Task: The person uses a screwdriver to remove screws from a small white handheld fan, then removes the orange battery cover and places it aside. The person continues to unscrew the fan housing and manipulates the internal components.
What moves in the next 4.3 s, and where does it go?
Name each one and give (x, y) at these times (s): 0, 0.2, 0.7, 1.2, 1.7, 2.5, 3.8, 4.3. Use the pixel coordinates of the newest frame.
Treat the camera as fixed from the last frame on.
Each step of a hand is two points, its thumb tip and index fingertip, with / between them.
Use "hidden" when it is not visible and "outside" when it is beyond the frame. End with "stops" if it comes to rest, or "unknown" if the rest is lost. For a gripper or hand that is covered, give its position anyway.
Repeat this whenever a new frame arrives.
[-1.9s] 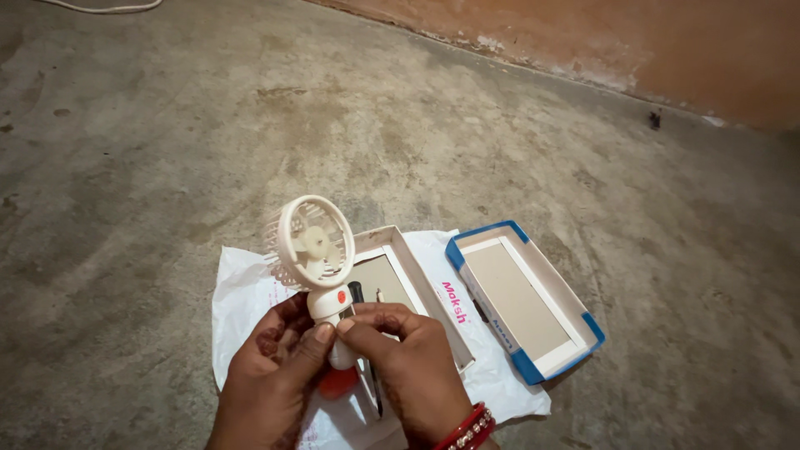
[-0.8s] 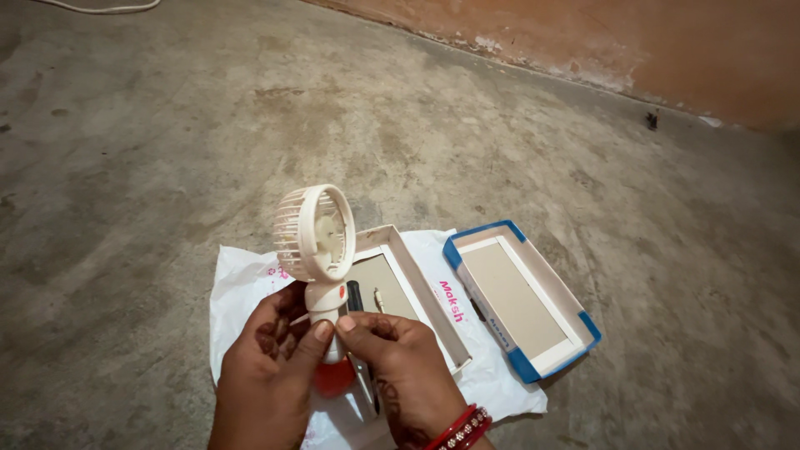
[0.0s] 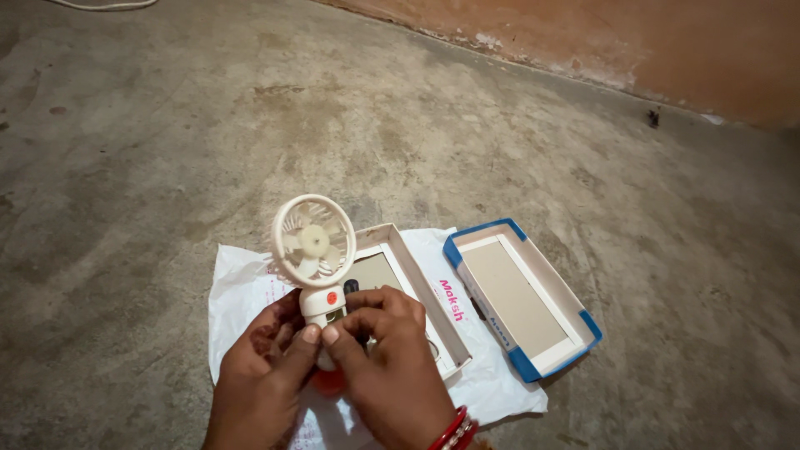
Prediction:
small white handheld fan: (320, 283) (318, 282) (316, 277) (308, 285) (211, 258) (60, 238) (85, 136) (166, 197)
black screwdriver: (354, 297) (354, 297) (354, 297) (354, 297) hidden hidden (354, 232) (308, 144)
left hand: (315, 327)/(316, 293) (313, 326)/(316, 293) (310, 321)/(315, 288) (297, 321)/(317, 298) (204, 321)/(229, 269) (121, 317)/(172, 240) (58, 217)/(99, 168) (142, 258)/(166, 217)
right hand: (328, 338)/(334, 342) (329, 338)/(332, 337) (325, 329)/(329, 334) (317, 338)/(317, 320) (232, 343)/(219, 329) outside (338, 234)/(332, 224) (250, 141)/(302, 98)

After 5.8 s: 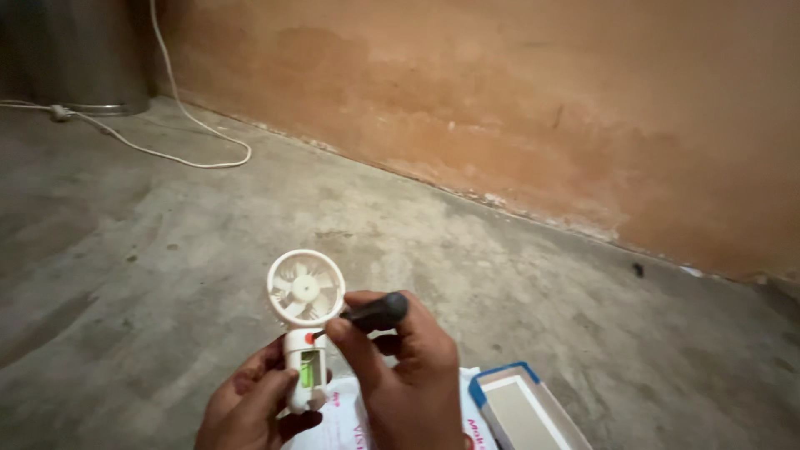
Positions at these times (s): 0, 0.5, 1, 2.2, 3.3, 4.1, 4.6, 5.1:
small white handheld fan: (305, 328) (304, 345) (303, 352) (307, 373) (310, 375) (321, 386) (318, 384) (322, 390)
black screwdriver: (364, 318) (363, 327) (380, 349) (401, 372) (385, 373) (389, 376) stops
left hand: (292, 366)/(305, 338) (288, 383)/(295, 358) (284, 398)/(294, 369) (291, 416)/(305, 385) (296, 419)/(310, 391) (305, 425)/(316, 404) (302, 420)/(314, 401) (311, 427)/(319, 407)
right hand: (337, 327)/(351, 305) (339, 352)/(338, 320) (343, 366)/(369, 361) (376, 373)/(383, 357) (365, 397)/(366, 356) (362, 398)/(368, 362) (372, 396)/(369, 352) (358, 398)/(366, 370)

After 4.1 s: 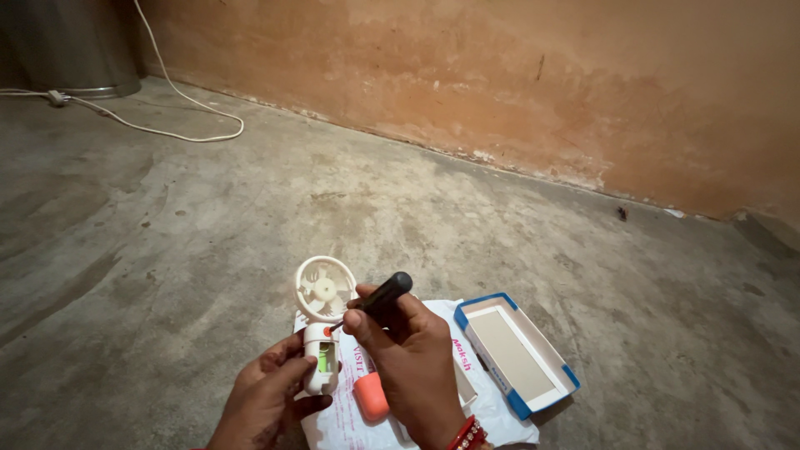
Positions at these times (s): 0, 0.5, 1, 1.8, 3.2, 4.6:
right hand: (351, 318)/(357, 293) (359, 316)/(356, 284) (348, 317)/(354, 298) (359, 312)/(364, 297) (358, 313)/(362, 285) (355, 316)/(368, 325)

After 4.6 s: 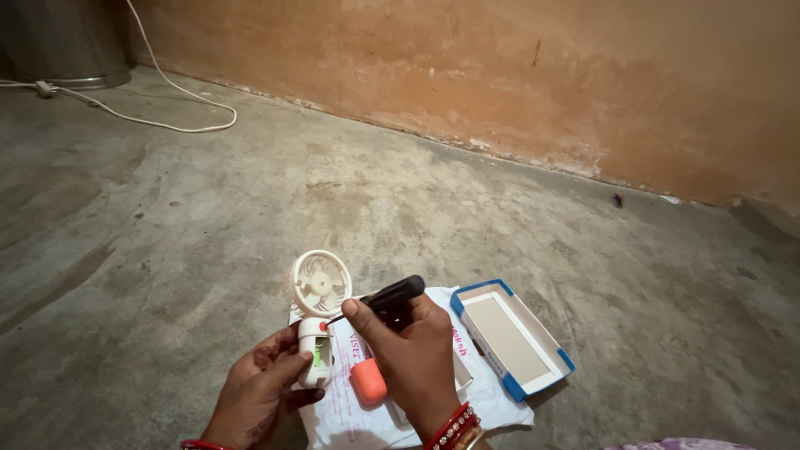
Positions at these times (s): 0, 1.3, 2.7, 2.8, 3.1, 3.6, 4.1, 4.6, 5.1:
small white handheld fan: (316, 316) (314, 321) (303, 315) (303, 314) (302, 316) (302, 317) (302, 316) (303, 316) (296, 316)
black screwdriver: (379, 301) (389, 309) (382, 289) (379, 290) (370, 293) (367, 293) (371, 293) (369, 290) (360, 292)
left hand: (306, 349)/(318, 329) (305, 351)/(312, 333) (296, 345)/(300, 328) (295, 345)/(301, 331) stops
right hand: (349, 305)/(362, 313) (365, 294)/(370, 313) (390, 280)/(408, 249) (386, 282)/(403, 250) (391, 285)/(398, 249) (396, 279)/(396, 254) (400, 278)/(400, 256) (397, 279)/(402, 252) (394, 288)/(389, 239)

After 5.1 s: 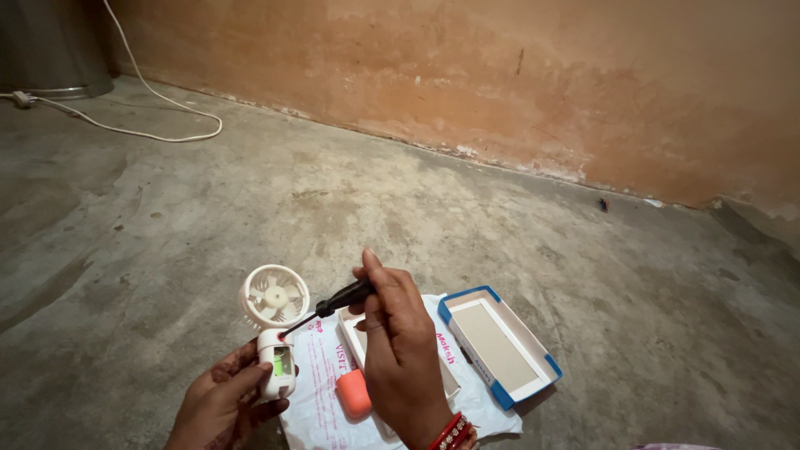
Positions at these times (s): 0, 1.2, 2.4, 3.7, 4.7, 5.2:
black screwdriver: (332, 305) (337, 311) (343, 316) (344, 319) (350, 323) (347, 314)
right hand: (368, 301)/(362, 250) (368, 299)/(372, 274) (382, 314)/(377, 275) (378, 313)/(378, 278) (368, 311)/(375, 288) (380, 309)/(375, 277)

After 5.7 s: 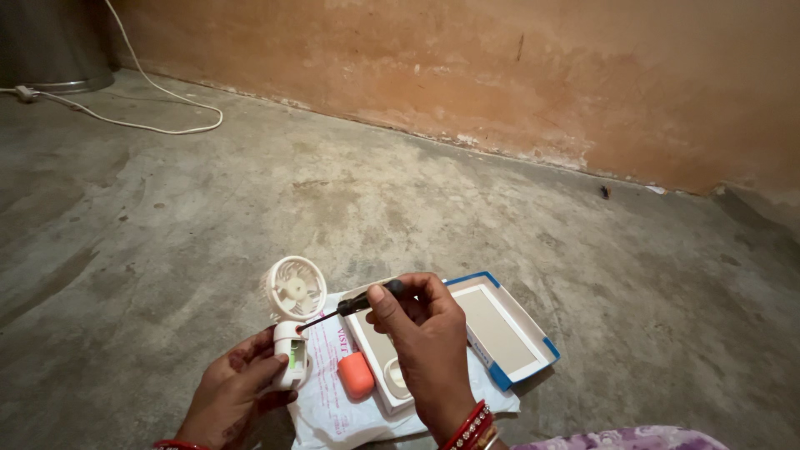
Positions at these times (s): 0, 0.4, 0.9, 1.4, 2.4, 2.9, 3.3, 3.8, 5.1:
black screwdriver: (354, 305) (357, 311) (356, 310) (368, 312) (352, 312) (365, 310) (365, 315) (352, 315) (360, 321)
right hand: (375, 286)/(385, 286) (371, 296)/(380, 283) (380, 300)/(380, 291) (391, 296)/(394, 269) (366, 316)/(370, 286) (377, 304)/(390, 299) (370, 312)/(392, 277) (377, 315)/(371, 287) (376, 309)/(380, 283)

